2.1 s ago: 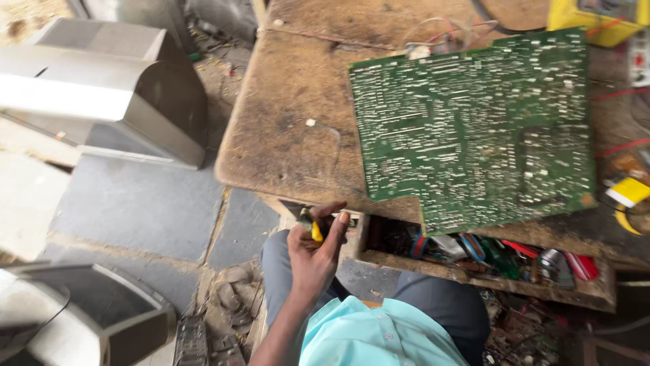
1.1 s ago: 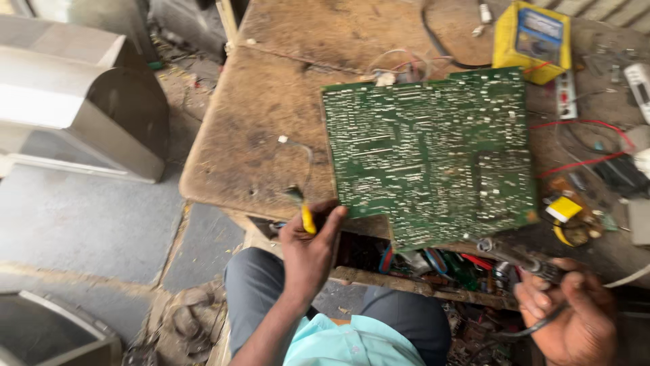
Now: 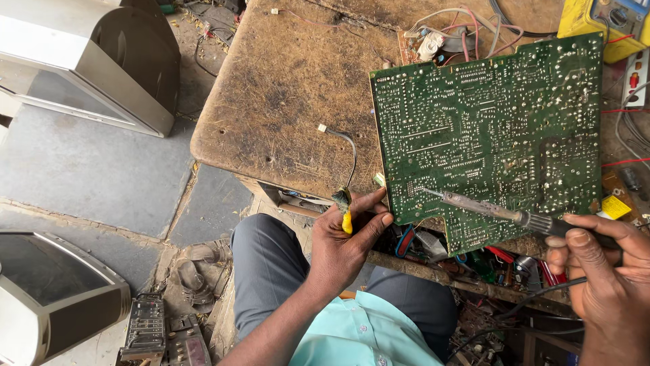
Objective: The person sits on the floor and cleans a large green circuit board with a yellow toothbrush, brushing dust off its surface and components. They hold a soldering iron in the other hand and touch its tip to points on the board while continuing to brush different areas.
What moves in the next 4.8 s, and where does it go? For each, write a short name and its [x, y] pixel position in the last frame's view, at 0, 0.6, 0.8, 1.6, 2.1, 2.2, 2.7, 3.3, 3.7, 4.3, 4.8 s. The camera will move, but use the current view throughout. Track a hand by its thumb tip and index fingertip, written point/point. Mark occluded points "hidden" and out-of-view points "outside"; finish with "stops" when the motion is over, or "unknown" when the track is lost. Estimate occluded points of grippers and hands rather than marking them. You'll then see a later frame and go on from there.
yellow toothbrush: [347, 221] [349, 223] [349, 223] [352, 222] [351, 221] [352, 221] [352, 222] [352, 222] [351, 221] [364, 194] [406, 188]
soldering iron: [533, 222] [539, 221] [534, 220] [542, 206] [526, 222] [521, 227] [525, 221] [538, 169] [533, 165] [523, 185] [517, 197]
left hand: [390, 221]/[387, 190] [391, 221]/[388, 191] [391, 221]/[389, 191] [393, 221]/[389, 192] [389, 219]/[385, 190] [390, 219]/[384, 189] [389, 218]/[386, 188] [389, 218]/[385, 189] [389, 218]/[385, 190] [365, 224]/[357, 181] [391, 247]/[401, 191]
right hand: [578, 235]/[574, 231] [583, 250]/[584, 225] [577, 255]/[573, 228] [581, 215]/[576, 194] [557, 237]/[556, 222] [550, 247]/[552, 230] [556, 234]/[555, 220] [580, 158]/[570, 142] [568, 153]/[558, 138] [563, 185]/[557, 168] [554, 202]/[548, 185]

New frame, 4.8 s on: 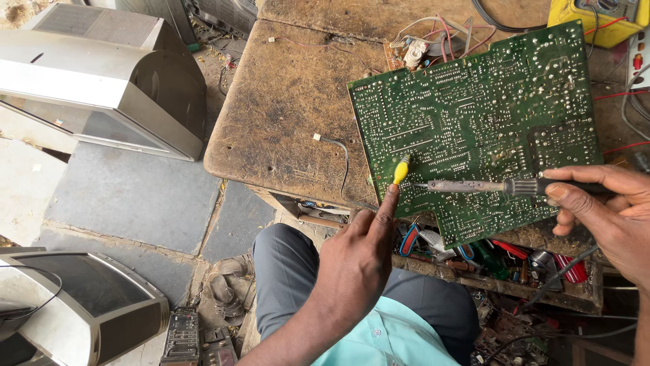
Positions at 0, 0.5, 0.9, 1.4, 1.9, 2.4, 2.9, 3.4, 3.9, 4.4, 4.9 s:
yellow toothbrush: [396, 183] [407, 189] [442, 253] [337, 201] [264, 212] [279, 241] [282, 239] [245, 208] [279, 130] [288, 129] [300, 91]
soldering iron: [518, 187] [517, 195] [636, 197] outside outside outside outside outside outside outside hidden
small red screwdriver: [505, 247] [505, 247] [505, 247] [505, 247] [505, 247] [505, 247] [493, 252] [567, 286] outside outside [646, 241]
left hand: [387, 241]/[390, 185] [390, 254]/[399, 195] [401, 257]/[423, 223] [334, 241]/[331, 211] [275, 222]/[275, 208] [283, 240]/[282, 227] [286, 238]/[286, 225] [250, 205]/[253, 204] [270, 99]/[280, 116] [285, 96]/[289, 93] [308, 105]/[307, 100]
right hand: [559, 190]/[552, 174] [555, 200]/[552, 181] outside outside outside outside [502, 261]/[505, 253] [562, 290]/[573, 281] outside outside [623, 256]/[639, 250]

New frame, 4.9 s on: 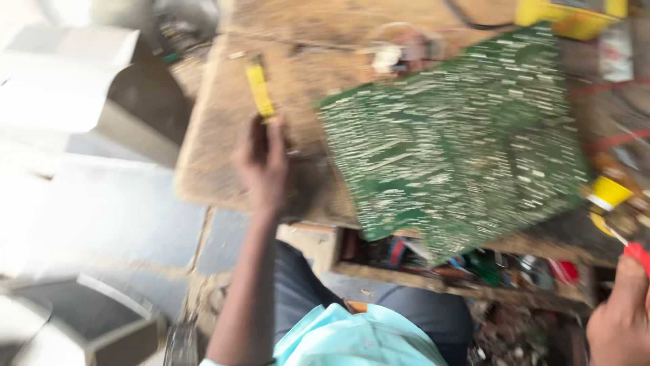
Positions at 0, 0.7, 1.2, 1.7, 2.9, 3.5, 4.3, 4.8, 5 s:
small red screwdriver: [630, 247] [438, 210] [429, 227] [425, 226] [421, 232] [417, 229] [420, 232] [416, 234] [414, 233]
left hand: [275, 124]/[274, 118] [285, 118]/[279, 109] stops
right hand: [608, 263]/[623, 258] [431, 219]/[448, 208] [425, 229]/[434, 222] [421, 230]/[428, 221] [413, 236]/[420, 227] [411, 235]/[418, 227] stops

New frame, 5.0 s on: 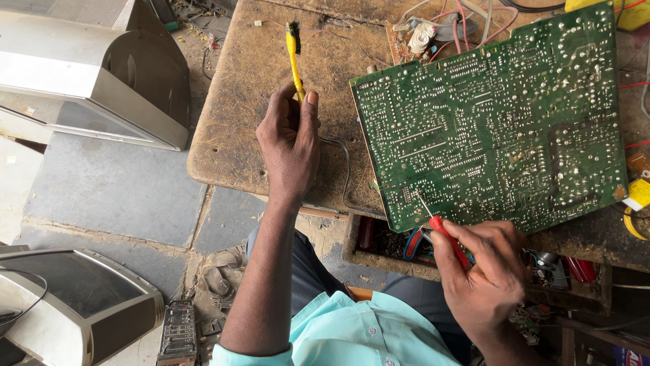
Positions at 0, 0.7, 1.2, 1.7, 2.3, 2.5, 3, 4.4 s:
yellow toothbrush: [302, 93] [301, 94] [289, 88] [284, 99] [277, 96] [284, 93] [301, 96] [339, 115]
soldering iron: hidden hidden hidden outside outside outside hidden [553, 212]
small red screwdriver: [439, 226] [441, 222] [444, 247] [596, 264] [504, 254] stops
left hand: [312, 97]/[305, 86] [314, 98]/[305, 85] [300, 101]/[299, 92] [295, 102]/[290, 94] [288, 109]/[284, 103] [296, 108]/[293, 100] [315, 106]/[310, 92] [370, 165]/[355, 103]
right hand: [437, 230]/[447, 220] [439, 226]/[449, 219] [448, 247]/[462, 247] [604, 269]/[608, 278] outside outside outside [602, 221]/[599, 221]

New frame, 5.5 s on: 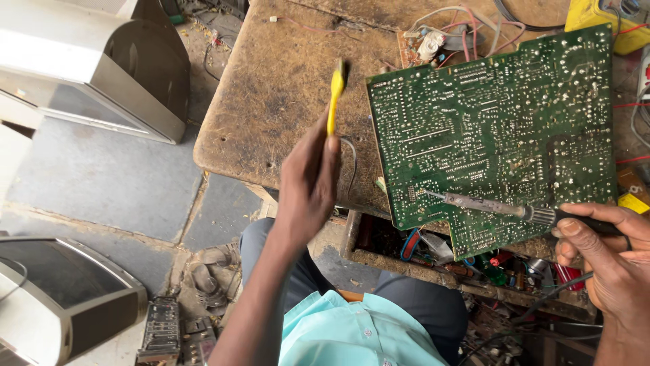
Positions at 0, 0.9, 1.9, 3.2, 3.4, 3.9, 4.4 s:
yellow toothbrush: [332, 120] [418, 200] [383, 208] [427, 210] [425, 251] [383, 206] [388, 207]
soldering iron: [538, 215] [533, 222] [532, 231] [569, 228] [541, 237] [529, 235] [528, 234]
left hand: [346, 144]/[334, 104] [402, 267]/[410, 208] [379, 246]/[379, 200] [415, 289]/[435, 253] [397, 287]/[415, 251] [380, 246]/[381, 199] [384, 247]/[386, 199]
right hand: [572, 224]/[571, 215] [571, 237]/[571, 229] [569, 243]/[566, 237] [606, 255]/[604, 255] [576, 251]/[572, 253] [562, 248]/[556, 246] [562, 248]/[559, 247]

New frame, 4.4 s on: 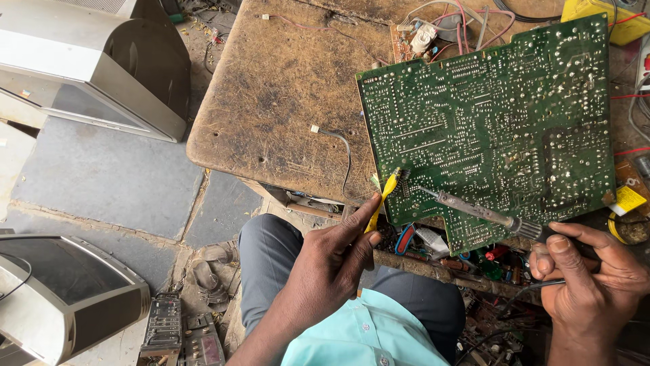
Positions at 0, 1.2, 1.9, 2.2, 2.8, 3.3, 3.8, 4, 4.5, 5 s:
yellow toothbrush: [381, 201] [392, 200] [421, 209] [411, 190] [369, 200] [380, 202] [387, 200] [388, 199] stops
soldering iron: [523, 227] [530, 225] [612, 223] [573, 228] [522, 233] stops
left hand: [377, 241]/[380, 193] [390, 241]/[391, 190] [398, 266]/[420, 207] [407, 276]/[432, 227] [360, 242]/[365, 196] [374, 244]/[378, 195] [381, 241]/[385, 193] [381, 241]/[385, 193] [380, 240]/[385, 193] [389, 242]/[391, 189]
right hand: [557, 240]/[554, 240] [560, 234]/[563, 229] [629, 250]/[619, 248] [613, 253]/[607, 256] [556, 244]/[550, 242] [555, 246]/[550, 241] [556, 246]/[547, 245] [555, 246]/[546, 246] [554, 247]/[546, 247] [549, 245]/[549, 240]

